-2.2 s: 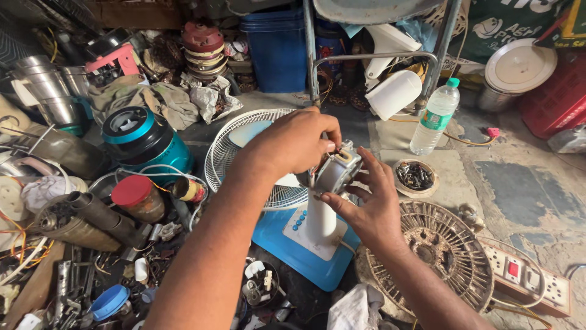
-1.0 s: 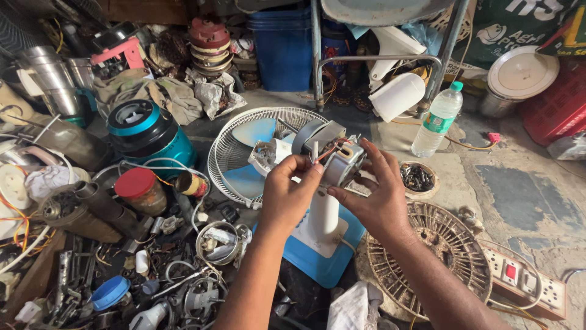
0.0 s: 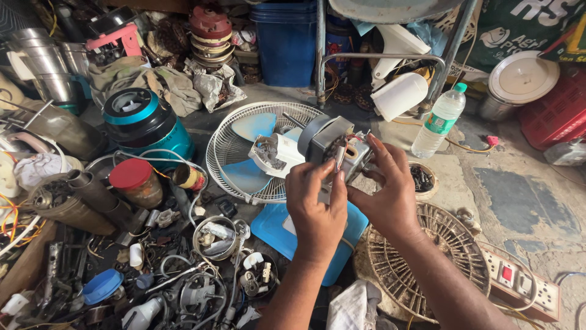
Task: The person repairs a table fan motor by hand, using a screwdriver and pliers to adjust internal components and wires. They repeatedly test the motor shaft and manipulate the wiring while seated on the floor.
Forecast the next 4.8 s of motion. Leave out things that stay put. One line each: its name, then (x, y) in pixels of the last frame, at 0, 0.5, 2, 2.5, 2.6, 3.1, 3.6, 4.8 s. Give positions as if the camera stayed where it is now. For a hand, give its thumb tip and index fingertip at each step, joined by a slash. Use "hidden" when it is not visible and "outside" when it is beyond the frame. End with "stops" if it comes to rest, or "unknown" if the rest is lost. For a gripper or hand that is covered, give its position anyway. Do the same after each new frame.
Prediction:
left hand: (340, 174)/(332, 162) (326, 193)/(318, 179) (313, 162)/(300, 139) (325, 175)/(299, 142) (324, 175)/(298, 142) (327, 178)/(302, 140) (331, 177)/(302, 139) (347, 165)/(300, 132)
right hand: (344, 184)/(371, 134) (340, 184)/(371, 136) (344, 191)/(371, 140) (349, 184)/(368, 134) (346, 184)/(368, 133) (347, 182)/(368, 133) (339, 181)/(357, 130) (357, 168)/(367, 159)

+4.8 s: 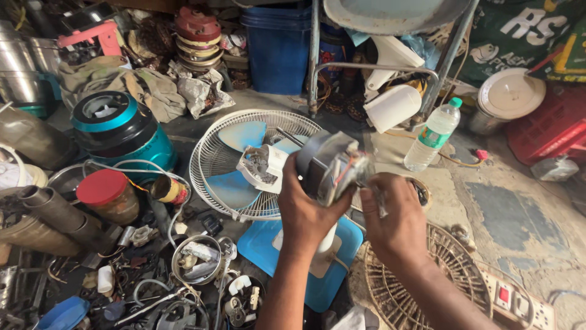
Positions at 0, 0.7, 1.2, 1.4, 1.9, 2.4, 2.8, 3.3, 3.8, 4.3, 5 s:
right hand: (364, 189)/(374, 178) (364, 187)/(370, 195) (365, 195)/(375, 194) (366, 192)/(373, 203) (367, 186)/(362, 196) (365, 187)/(359, 195) (365, 186)/(358, 193) (366, 191)/(363, 197) (365, 181)/(364, 218) (379, 174)/(365, 203) (379, 169)/(358, 209)

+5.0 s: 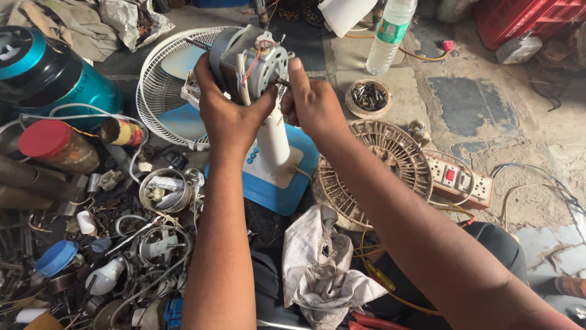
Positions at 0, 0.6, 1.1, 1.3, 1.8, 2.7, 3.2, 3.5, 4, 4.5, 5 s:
table fan motor on white and blue stand: (249, 64) (252, 64) (254, 63) (255, 64) (242, 66) (251, 71) (301, 104) (298, 101) (309, 100) stops
large beige ribbed spool: (374, 174) (373, 173) (416, 169) (473, 119) (520, 94) (487, 106) stops
dirty white rag: (322, 268) (322, 268) (322, 268) (322, 268) (322, 268) (335, 236) (336, 246) (351, 239) stops
thin piece of tying wire: hidden hidden hidden hidden hidden hidden hidden (409, 145) (385, 172) (343, 218) (321, 202)
left hand: (275, 88)/(218, 51) (277, 89)/(217, 48) (278, 90)/(220, 49) (279, 90)/(222, 53) (270, 97)/(219, 54) (285, 92)/(223, 59) (343, 125)/(281, 98) (339, 125)/(275, 94) (343, 185)/(327, 167) (343, 227)/(335, 223) (308, 205)/(307, 211)
right hand: (293, 62)/(285, 108) (420, 135)/(403, 145) (485, 136)/(464, 144) (563, 123)/(531, 117) (574, 101)/(559, 77) (396, 168)/(389, 151) (363, 207)/(355, 205) (401, 165)/(403, 159) (373, 158)/(369, 156) (346, 213)/(345, 223) (329, 200)/(329, 205)

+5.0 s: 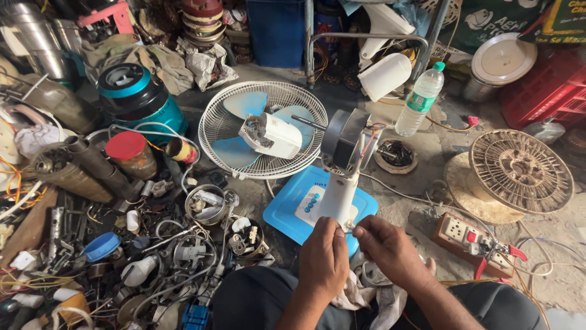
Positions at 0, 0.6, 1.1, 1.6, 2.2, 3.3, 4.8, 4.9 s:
thin piece of tying wire: (349, 231) (342, 171) stops
left hand: (339, 229)/(337, 235) (326, 157)/(328, 161) (327, 158)/(331, 162) (327, 156)/(329, 159) (326, 157)/(328, 158) (325, 161)/(329, 164) (325, 161)/(314, 169) (326, 160)/(315, 168)
right hand: (356, 232)/(355, 238) (362, 176)/(360, 178) (368, 175)/(359, 173) (358, 175)/(357, 174) (362, 169)/(358, 170) (357, 172)/(356, 172) stops

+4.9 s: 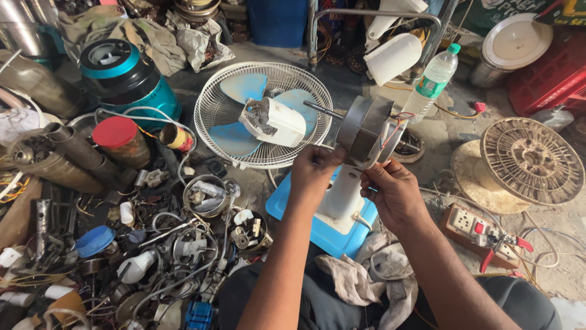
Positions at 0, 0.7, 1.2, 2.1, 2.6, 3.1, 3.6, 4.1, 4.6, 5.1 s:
thin piece of tying wire: (354, 165) hidden hidden (413, 203) (440, 237) (432, 239) (420, 159) (391, 105) (388, 107) (385, 105)
left hand: (341, 154)/(327, 161) (318, 185)/(312, 196) (310, 196)/(306, 200) (418, 208)/(418, 202) (450, 244)/(437, 241) (436, 241)/(425, 240) (370, 162)/(370, 153) (382, 66)/(371, 73) (377, 79)/(369, 81) (374, 87)/(362, 86)
right hand: (373, 164)/(372, 166) (439, 211)/(444, 208) (438, 205)/(440, 206) (415, 199)/(415, 212) (441, 230)/(433, 233) (434, 231)/(427, 237) (454, 171)/(455, 168) (407, 112)/(403, 114) (404, 116)/(401, 120) (400, 113)/(399, 117)

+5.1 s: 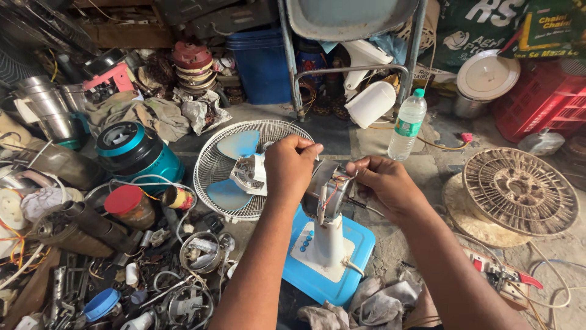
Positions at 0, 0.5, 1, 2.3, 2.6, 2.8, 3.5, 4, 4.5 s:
table fan motor on white and blue stand: (328, 188) (326, 188) (327, 190) (321, 189) (316, 187) (311, 188) (274, 188) (267, 207) (267, 207)
left hand: (322, 148)/(313, 148) (324, 152)/(314, 154) (324, 156)/(315, 164) (321, 154)/(315, 162) (321, 152)/(315, 151) (315, 151)/(310, 155) (398, 272)/(393, 267) outside outside
right hand: (350, 168)/(352, 171) (347, 168)/(347, 171) (348, 167)/(346, 169) (345, 169)/(349, 170) (339, 165)/(347, 167) (341, 165)/(343, 171) (322, 164)/(322, 168) outside outside

